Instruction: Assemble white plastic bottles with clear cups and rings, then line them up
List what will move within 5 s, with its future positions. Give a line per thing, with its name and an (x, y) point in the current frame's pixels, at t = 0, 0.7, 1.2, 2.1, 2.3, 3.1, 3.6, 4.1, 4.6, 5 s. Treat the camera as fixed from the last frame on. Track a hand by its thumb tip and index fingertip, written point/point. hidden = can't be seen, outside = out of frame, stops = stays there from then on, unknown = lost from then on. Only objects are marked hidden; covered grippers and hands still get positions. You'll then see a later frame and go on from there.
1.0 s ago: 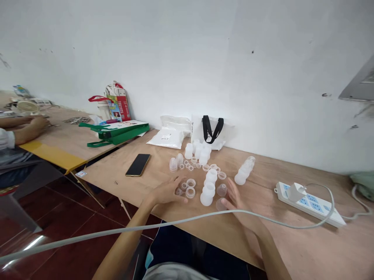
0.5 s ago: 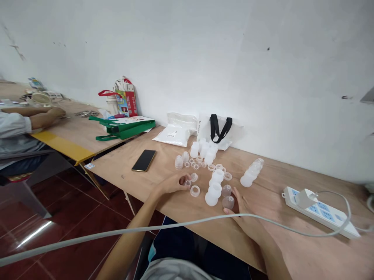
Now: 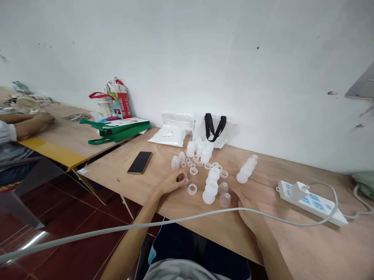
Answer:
translucent screw collar ring: (193, 170) (192, 172) (193, 178) (194, 179) (194, 179) (194, 179) (192, 179) (188, 178) (184, 168) (195, 170)
clear silicone nipple: (187, 182) hidden hidden (184, 179) (184, 179) (184, 182) (183, 182) (183, 183) (179, 172) (190, 175)
left hand: (188, 180)/(187, 180) (192, 180)/(196, 176) (190, 183)/(192, 181) (190, 177)/(188, 178) (191, 180)/(186, 179) (187, 179)/(189, 175) (191, 180)/(191, 183) (185, 182)/(188, 182) (182, 174)/(182, 173) (193, 174)/(192, 177)
right hand: (238, 200)/(230, 188) (238, 203)/(227, 192) (233, 199)/(226, 192) (233, 199)/(226, 192) (232, 199)/(226, 193) (232, 199)/(226, 193) (232, 199)/(226, 193) (231, 200)/(226, 193) (235, 194)/(230, 187) (228, 194)/(222, 184)

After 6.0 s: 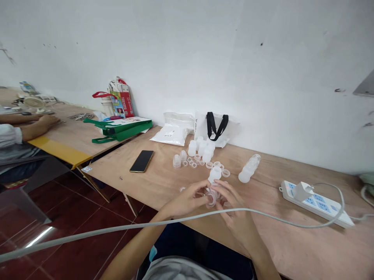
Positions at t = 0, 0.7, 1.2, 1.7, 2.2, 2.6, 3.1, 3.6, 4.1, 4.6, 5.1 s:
translucent screw collar ring: (213, 194) (225, 195) (218, 199) (220, 194) (219, 193) (218, 196) (217, 198) (217, 197) stops
clear silicone nipple: (209, 193) (210, 190) (210, 192) (216, 193) (217, 193) (217, 196) (217, 197) (217, 196) stops
left hand: (217, 201)/(216, 198) (215, 192)/(212, 191) (220, 197)/(212, 191) (221, 194)/(213, 191) (218, 192)/(215, 195) (217, 193)/(213, 200) (215, 193)/(211, 202) stops
right hand: (218, 200)/(209, 188) (222, 204)/(223, 188) (214, 204)/(214, 191) (220, 197)/(218, 185) (219, 197)/(218, 187) (220, 198)/(216, 188) (219, 195)/(216, 193) (220, 195)/(216, 193) (220, 194)/(218, 195) (217, 196)/(218, 189) (217, 196)/(218, 190)

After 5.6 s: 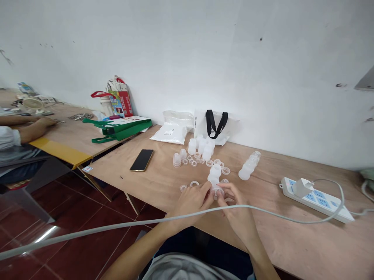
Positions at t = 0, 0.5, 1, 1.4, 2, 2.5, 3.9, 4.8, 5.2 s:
translucent screw collar ring: (217, 193) (220, 195) (220, 195) (221, 192) (220, 192) (220, 200) (217, 190) stops
left hand: (213, 193)/(210, 197) (214, 195)/(211, 201) (214, 197)/(211, 201) (214, 194)/(216, 187) (211, 193)/(212, 194) (208, 196)/(217, 189) (217, 188)/(213, 195) stops
right hand: (217, 192)/(217, 191) (219, 193)/(221, 196) (220, 194)/(223, 200) (228, 198)/(225, 187) (228, 197)/(227, 187) (227, 203)/(225, 198) (220, 190)/(217, 183) (218, 191)/(220, 187) (217, 192)/(216, 187)

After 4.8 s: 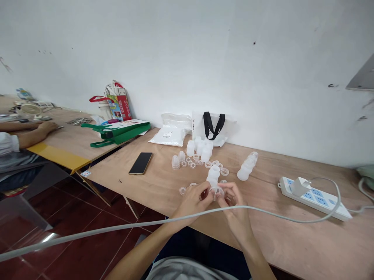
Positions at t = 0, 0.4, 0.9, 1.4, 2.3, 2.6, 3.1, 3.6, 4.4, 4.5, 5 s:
translucent screw collar ring: (216, 193) (215, 193) (213, 195) (209, 194) (187, 178) stops
translucent screw collar ring: (193, 186) (193, 186) (193, 186) (193, 186) (193, 186) (193, 186) (193, 186) (197, 188) (210, 201) (214, 195) (211, 192)
clear silicone nipple: (216, 193) (215, 193) (213, 193) (209, 190) (187, 175) stops
clear silicone nipple: (182, 191) (182, 191) (182, 191) (182, 191) (182, 191) (184, 190) (188, 189) (191, 188) (204, 197) (205, 194) (209, 195)
left hand: (215, 190)/(210, 201) (213, 190)/(209, 199) (212, 186)/(210, 199) (213, 188)/(213, 193) (192, 179)/(189, 178) (186, 194)/(186, 186) (184, 186)/(190, 184) (196, 193)/(195, 194) (209, 202)/(208, 195) (210, 198)/(206, 190) (216, 193)/(211, 186)
right hand: (216, 192)/(218, 188) (215, 193)/(214, 188) (216, 194)/(217, 191) (215, 195)/(212, 194) (231, 188)/(227, 187) (232, 187)/(229, 187) (233, 188)/(231, 186) (234, 188)/(230, 187) (213, 206)/(211, 202) (216, 199)/(216, 196) (209, 201)/(207, 189)

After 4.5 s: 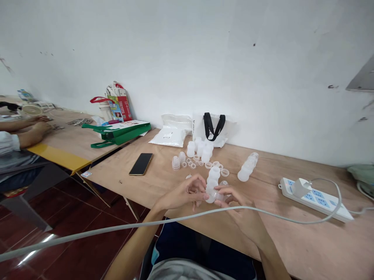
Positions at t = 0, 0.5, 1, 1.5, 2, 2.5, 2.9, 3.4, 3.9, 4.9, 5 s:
clear silicone nipple: (206, 195) (209, 196) (210, 194) (216, 192) (215, 191) (214, 193) (213, 193) (212, 196) stops
left hand: (211, 199)/(207, 191) (216, 193)/(211, 187) (217, 191)/(212, 188) (218, 192)/(213, 190) (216, 191)/(213, 195) (214, 194)/(211, 200) (213, 193)/(208, 199) (213, 191)/(207, 202) (215, 193)/(212, 202) (212, 194)/(207, 204) (212, 195)/(207, 204)
right hand: (216, 200)/(217, 197) (210, 202)/(207, 190) (210, 199)/(207, 184) (219, 191)/(216, 181) (216, 191)/(216, 181) (212, 194)/(213, 189) (214, 193)/(211, 188) (216, 193)/(212, 189) (216, 194)/(214, 194) stops

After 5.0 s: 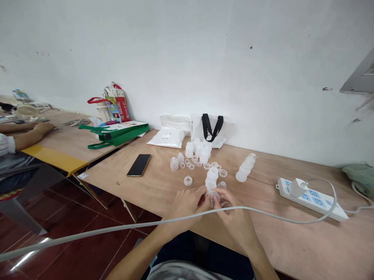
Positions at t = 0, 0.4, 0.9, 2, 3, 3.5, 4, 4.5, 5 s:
translucent screw collar ring: (213, 199) (213, 200) (213, 201) (213, 198) (207, 200) (185, 193) (188, 192) stops
clear silicone nipple: (213, 199) (213, 200) (213, 201) (212, 197) (206, 195) (185, 190) stops
left hand: (211, 196)/(205, 205) (211, 197)/(205, 205) (211, 197)/(204, 206) (210, 194)/(205, 200) (210, 191)/(206, 197) (186, 191)/(184, 192) (188, 188)/(188, 187) (186, 182)/(187, 179) (180, 184)/(189, 178)
right hand: (213, 197)/(210, 195) (213, 197)/(212, 198) (214, 197)/(216, 201) (214, 193)/(210, 195) (212, 199)/(212, 202) (218, 196)/(215, 197) (231, 186)/(229, 189) (226, 186)/(223, 184) (219, 189)/(212, 180)

